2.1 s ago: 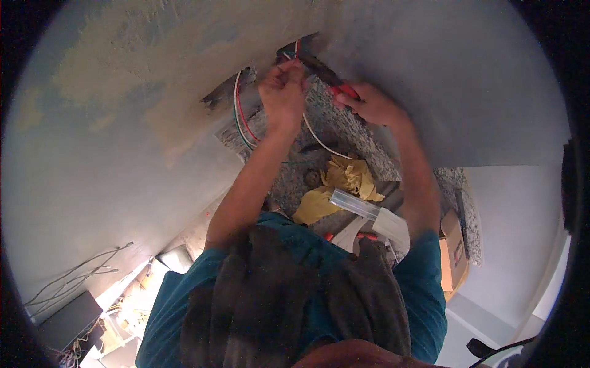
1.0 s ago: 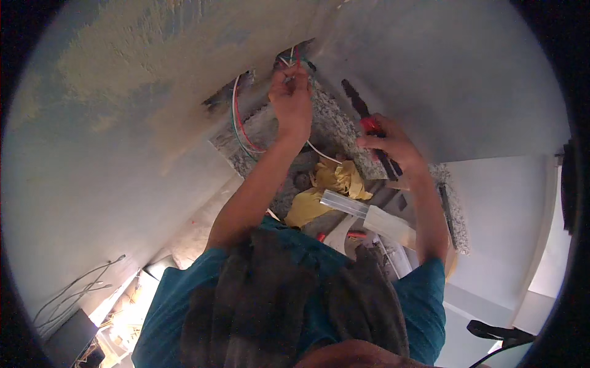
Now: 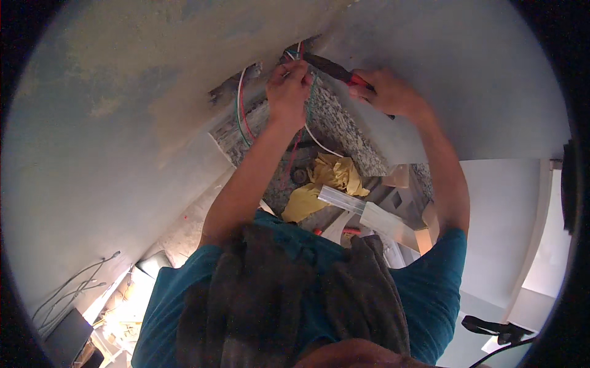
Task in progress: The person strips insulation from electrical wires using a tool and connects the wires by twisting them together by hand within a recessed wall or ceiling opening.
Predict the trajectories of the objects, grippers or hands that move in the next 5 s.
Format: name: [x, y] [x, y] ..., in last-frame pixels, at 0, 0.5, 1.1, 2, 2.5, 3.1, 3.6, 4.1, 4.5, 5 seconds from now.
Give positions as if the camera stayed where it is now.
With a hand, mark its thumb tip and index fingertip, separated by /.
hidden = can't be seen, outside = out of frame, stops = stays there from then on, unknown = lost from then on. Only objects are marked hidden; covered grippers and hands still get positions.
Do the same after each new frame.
red and black pliers: [350, 79] [341, 72] [335, 63] [329, 58] [354, 21] [331, 63] [332, 58] [330, 60] [332, 69] [326, 75]
right hand: [353, 92]/[358, 86] [344, 83]/[344, 74] [347, 71]/[346, 67] [348, 59]/[348, 58] [319, 61]/[319, 50] [342, 79]/[347, 69] [348, 71]/[348, 60] [341, 74]/[342, 62] [334, 82]/[339, 75] [324, 89]/[332, 93]

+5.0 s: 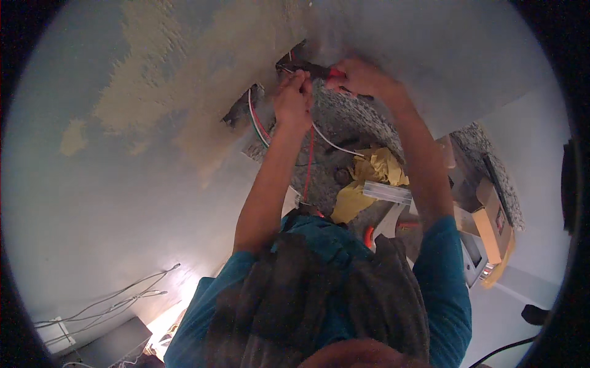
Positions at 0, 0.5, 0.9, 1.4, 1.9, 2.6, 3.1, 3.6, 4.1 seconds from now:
red and black pliers: [329, 74] [328, 71] [326, 61] [327, 74] [328, 72] [333, 65] [332, 70] [332, 71] [326, 61]
left hand: [301, 74]/[305, 74] [301, 73]/[305, 76] [304, 71]/[310, 74] [301, 73]/[304, 74] [302, 75]/[305, 77] [308, 73]/[313, 75] [310, 81]/[289, 73] [312, 82]/[284, 71] [311, 81]/[284, 70]
right hand: [332, 88]/[342, 88] [331, 83]/[343, 84] [337, 70]/[340, 60] [331, 86]/[342, 85] [332, 84]/[341, 79] [342, 77]/[343, 66] [335, 82]/[337, 73] [336, 82]/[336, 72] [337, 66]/[337, 57]

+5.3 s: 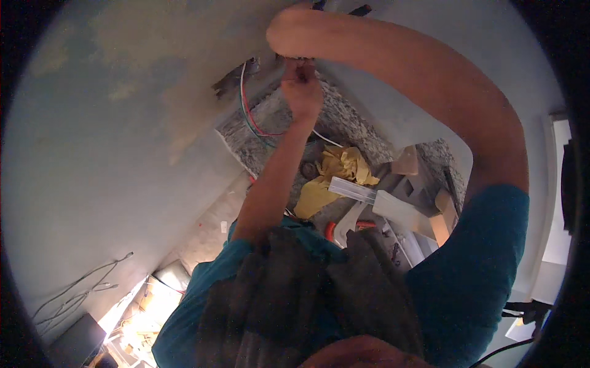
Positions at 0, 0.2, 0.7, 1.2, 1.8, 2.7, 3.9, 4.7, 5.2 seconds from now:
red and black pliers: [319, 6] [332, 5] [326, 48] [320, 46] [322, 47] [324, 54] [328, 70] [298, 82] [306, 79]
bunch of red, white and green wires: [300, 67] [293, 58] [294, 61] [292, 62] [293, 62] [292, 63] [295, 62] [290, 59] [290, 62]
left hand: [308, 64]/[309, 65] [303, 62]/[305, 65] [306, 64]/[303, 63] [301, 66]/[301, 65] [303, 67]/[303, 66] [307, 69]/[302, 65] [300, 63]/[299, 63] [296, 65]/[298, 65] [292, 66]/[295, 66]
right hand: [294, 42]/[290, 35] [307, 40]/[302, 34] [338, 55]/[339, 52] [341, 50]/[342, 44] [340, 48]/[339, 44] [340, 64]/[340, 54] [325, 89]/[332, 81] [289, 88]/[289, 85] [293, 84]/[296, 87]

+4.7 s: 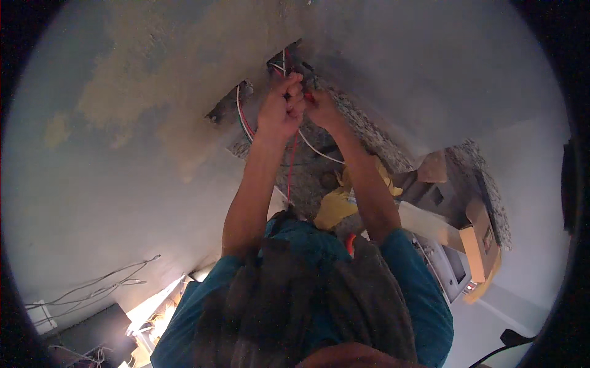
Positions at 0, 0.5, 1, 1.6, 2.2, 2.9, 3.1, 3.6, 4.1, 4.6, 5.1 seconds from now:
red and black pliers: [309, 93] [313, 90] [321, 71] [315, 20] [369, 82] [362, 116] [350, 111] [342, 104] [340, 103] [338, 106] [344, 97]
left hand: [293, 80]/[296, 79] [290, 81]/[293, 80] [300, 79]/[298, 82] [300, 82]/[298, 77] [305, 85]/[305, 80] [296, 88]/[294, 79] [292, 87]/[293, 78] [294, 86]/[292, 77] [294, 84]/[292, 76] [293, 86]/[292, 76] [293, 89]/[293, 78]
right hand: [300, 101]/[300, 97] [299, 98]/[305, 99] [326, 84]/[335, 73] [293, 65]/[293, 60] [374, 92]/[380, 91] [358, 128]/[355, 124] [352, 122]/[350, 117] [345, 114]/[347, 104] [347, 113]/[345, 102] [336, 115]/[339, 114] [356, 105]/[350, 98]

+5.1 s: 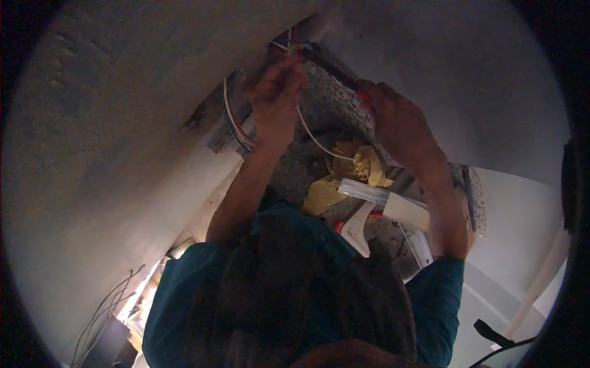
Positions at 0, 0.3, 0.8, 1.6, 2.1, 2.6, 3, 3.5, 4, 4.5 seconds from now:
left hand: [298, 74]/[298, 58] [298, 71]/[297, 58] [300, 72]/[300, 57] [301, 72]/[300, 60] [298, 72]/[296, 59] [302, 73]/[299, 60] [300, 73]/[297, 60] [301, 71]/[299, 59] [301, 71]/[299, 61] [320, 69]/[306, 75]
right hand: [373, 105]/[367, 93] [368, 105]/[364, 96] [385, 100]/[369, 85] [381, 100]/[368, 86] [381, 103]/[368, 87] [387, 97]/[368, 81] [384, 98]/[371, 81] [380, 103]/[366, 86] [362, 109]/[362, 95] [368, 93]/[368, 84]

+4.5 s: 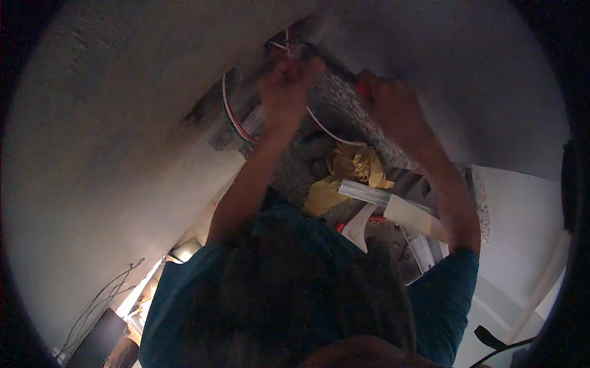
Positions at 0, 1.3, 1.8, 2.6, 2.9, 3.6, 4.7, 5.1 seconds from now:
red and black pliers: [360, 86] [354, 91] [347, 101] [348, 135] [351, 116] [338, 115] [350, 114] [355, 112]
bunch of red, white and green wires: [292, 55] [296, 56] [295, 54] [294, 51] [294, 54] [306, 66] [312, 66] [313, 65]
left hand: [321, 70]/[308, 76] [299, 69]/[294, 54] [300, 68]/[296, 52] [296, 68]/[299, 53] [294, 66]/[295, 58] [306, 49]/[308, 49] [308, 50]/[314, 53] [305, 49]/[311, 53]
right hand: [367, 93]/[367, 85] [352, 97]/[357, 92] [334, 114]/[340, 122] [336, 143]/[334, 150] [349, 125]/[351, 121] [323, 127]/[329, 122] [341, 123]/[348, 116] [344, 122]/[352, 114]

